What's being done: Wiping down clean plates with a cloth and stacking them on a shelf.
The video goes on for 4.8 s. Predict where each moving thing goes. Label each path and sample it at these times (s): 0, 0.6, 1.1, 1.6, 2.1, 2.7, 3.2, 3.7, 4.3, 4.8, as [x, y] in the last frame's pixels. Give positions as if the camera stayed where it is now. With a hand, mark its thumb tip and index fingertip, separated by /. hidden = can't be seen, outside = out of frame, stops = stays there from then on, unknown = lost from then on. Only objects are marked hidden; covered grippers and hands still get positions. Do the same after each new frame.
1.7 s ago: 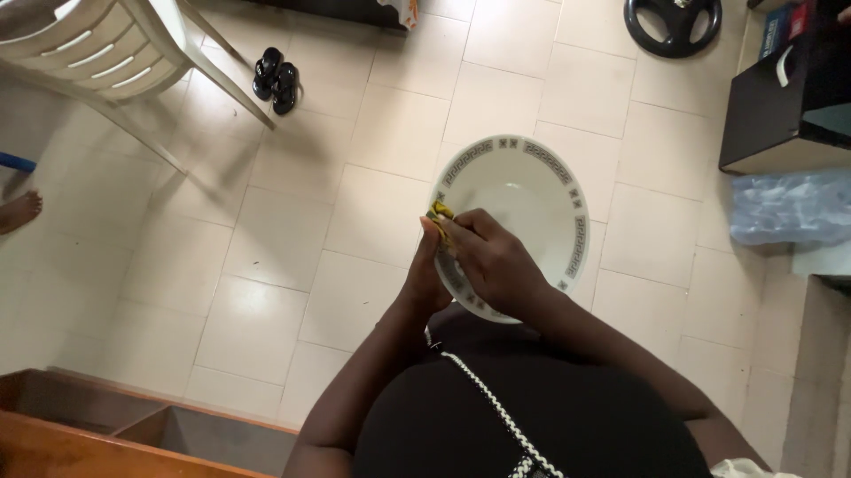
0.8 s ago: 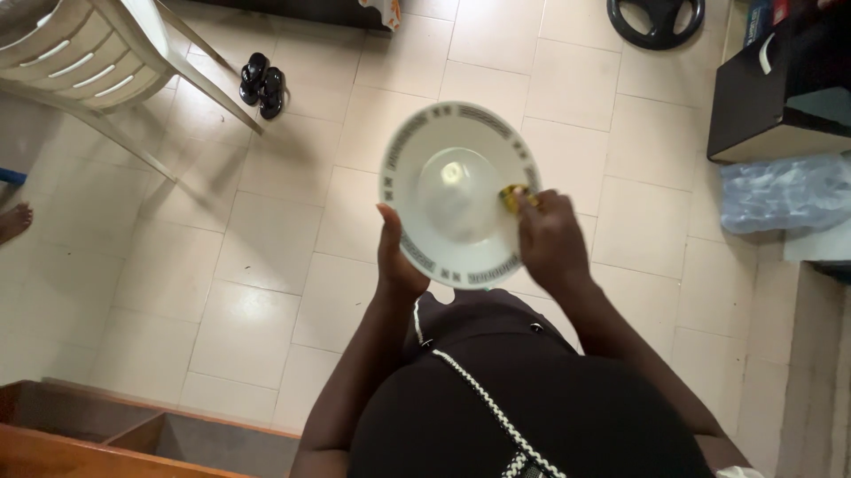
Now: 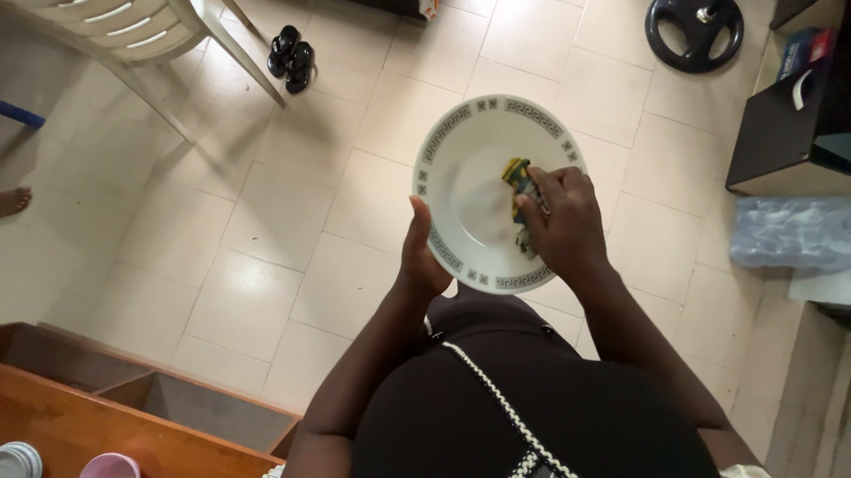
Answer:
white plate with patterned rim: [499, 194] [534, 231] [497, 188] [482, 183] [491, 190] [491, 197] [469, 185] [497, 203] [527, 230] [526, 232]
yellow and green patterned cloth: [525, 193] [491, 156] [431, 257] [538, 186] [466, 210] [544, 163] [453, 269] [498, 195] [510, 139] [460, 169]
left hand: [411, 201]/[466, 183] [447, 220]/[498, 218] [389, 206]/[449, 195] [393, 203]/[444, 175] [406, 201]/[460, 187] [407, 204]/[459, 184] [386, 197]/[435, 181] [414, 205]/[465, 190] [445, 218]/[491, 214] [449, 219]/[490, 215]
right hand: [522, 198]/[534, 172] [498, 171]/[495, 148] [443, 267]/[430, 257] [549, 182]/[548, 184] [477, 223]/[468, 211] [549, 169]/[548, 161] [462, 276]/[454, 260] [503, 213]/[505, 197] [512, 153]/[520, 132] [469, 185]/[459, 174]

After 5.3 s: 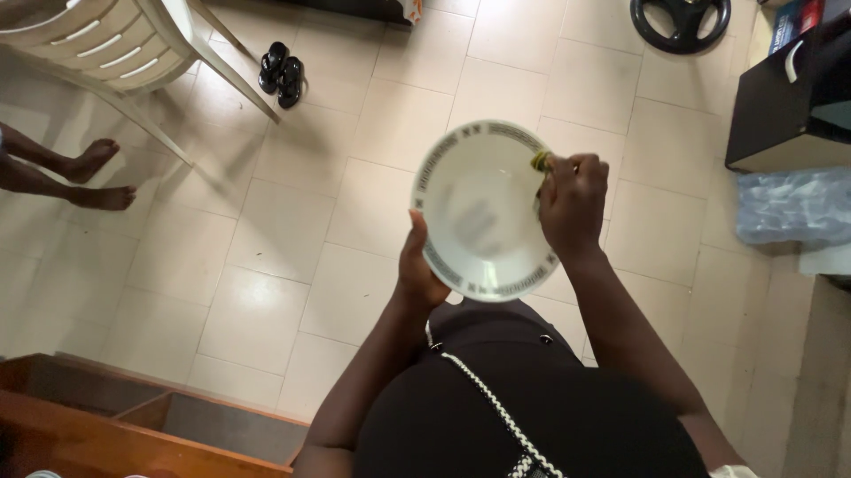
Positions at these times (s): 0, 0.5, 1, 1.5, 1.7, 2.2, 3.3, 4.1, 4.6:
white plate with patterned rim: [489, 210] [457, 198] [492, 205] [484, 207] [461, 205] [473, 196] [468, 238] [459, 235] [460, 224]
yellow and green patterned cloth: [544, 163] [460, 258] [533, 146] [438, 247] [452, 252] [519, 222] [475, 171] [499, 149] [391, 225]
left hand: [411, 214]/[460, 196] [385, 206]/[422, 187] [417, 207]/[460, 191] [394, 209]/[448, 193] [372, 205]/[422, 186] [387, 234]/[385, 220] [456, 280]/[459, 248] [443, 283]/[447, 242] [386, 248]/[432, 225]
right hand: [550, 175]/[553, 157] [481, 266]/[471, 253] [538, 159]/[542, 135] [458, 255]/[436, 241] [460, 286]/[448, 252] [525, 210]/[520, 192] [485, 179]/[477, 168] [502, 152]/[497, 146] [415, 230]/[395, 224]

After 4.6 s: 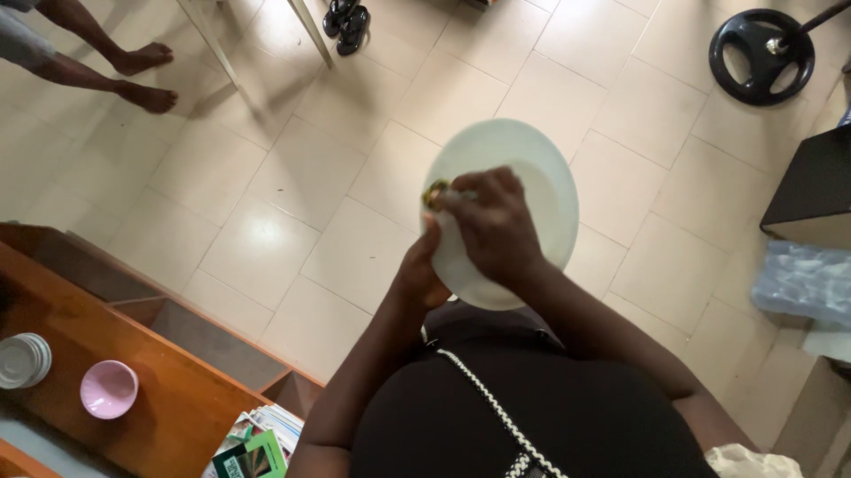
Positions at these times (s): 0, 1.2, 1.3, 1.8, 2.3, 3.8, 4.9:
white plate with patterned rim: [503, 212] [473, 181] [481, 187] [495, 208] [514, 214] [525, 231] [506, 204]
yellow and green patterned cloth: [439, 197] [474, 210] [445, 234] [544, 159] [471, 195] [567, 140] [478, 221]
left hand: [424, 219]/[473, 207] [404, 187]/[456, 175] [409, 190]/[459, 179] [425, 200]/[473, 191] [451, 207]/[494, 201] [489, 268]/[511, 235] [457, 204]/[486, 202]
right hand: [461, 207]/[444, 196] [485, 229]/[474, 215] [460, 244]/[448, 230] [544, 167]/[540, 155] [487, 212]/[478, 192] [568, 150]/[570, 137] [487, 230]/[485, 217]

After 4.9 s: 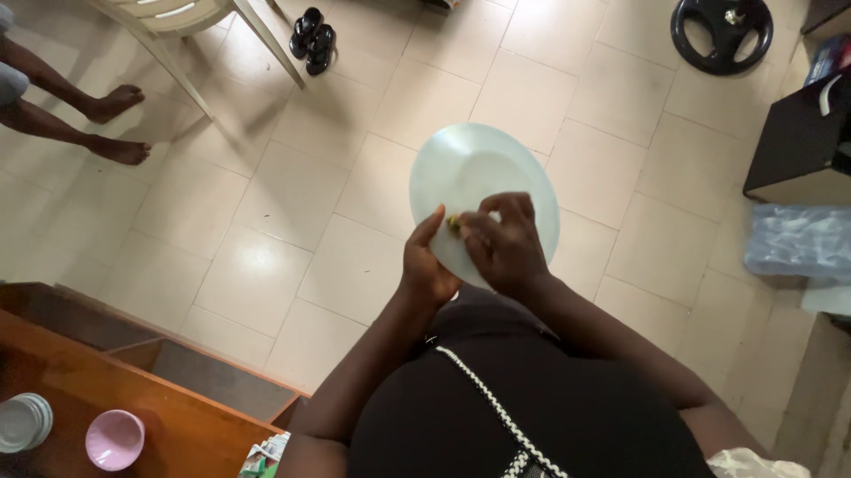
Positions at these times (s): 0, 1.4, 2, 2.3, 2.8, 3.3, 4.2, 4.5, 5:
white plate with patterned rim: [484, 204] [477, 215] [491, 226] [462, 202] [464, 209] [456, 214] [471, 217] [477, 216] [480, 217]
yellow and green patterned cloth: [456, 224] [443, 225] [464, 190] [432, 235] [502, 154] [439, 237] [469, 140] [425, 201] [414, 219]
left hand: [436, 209]/[464, 204] [412, 213]/[455, 205] [435, 223]/[473, 216] [395, 209]/[436, 197] [406, 224]/[443, 207] [407, 223]/[446, 218] [423, 231]/[464, 216] [405, 227]/[457, 211] [404, 221]/[453, 210]
right hand: [466, 232]/[462, 219] [452, 232]/[451, 223] [468, 197]/[469, 188] [447, 248]/[439, 237] [506, 161]/[508, 151] [449, 251]/[448, 233] [477, 149]/[475, 137] [439, 216]/[430, 204] [427, 230]/[421, 218]

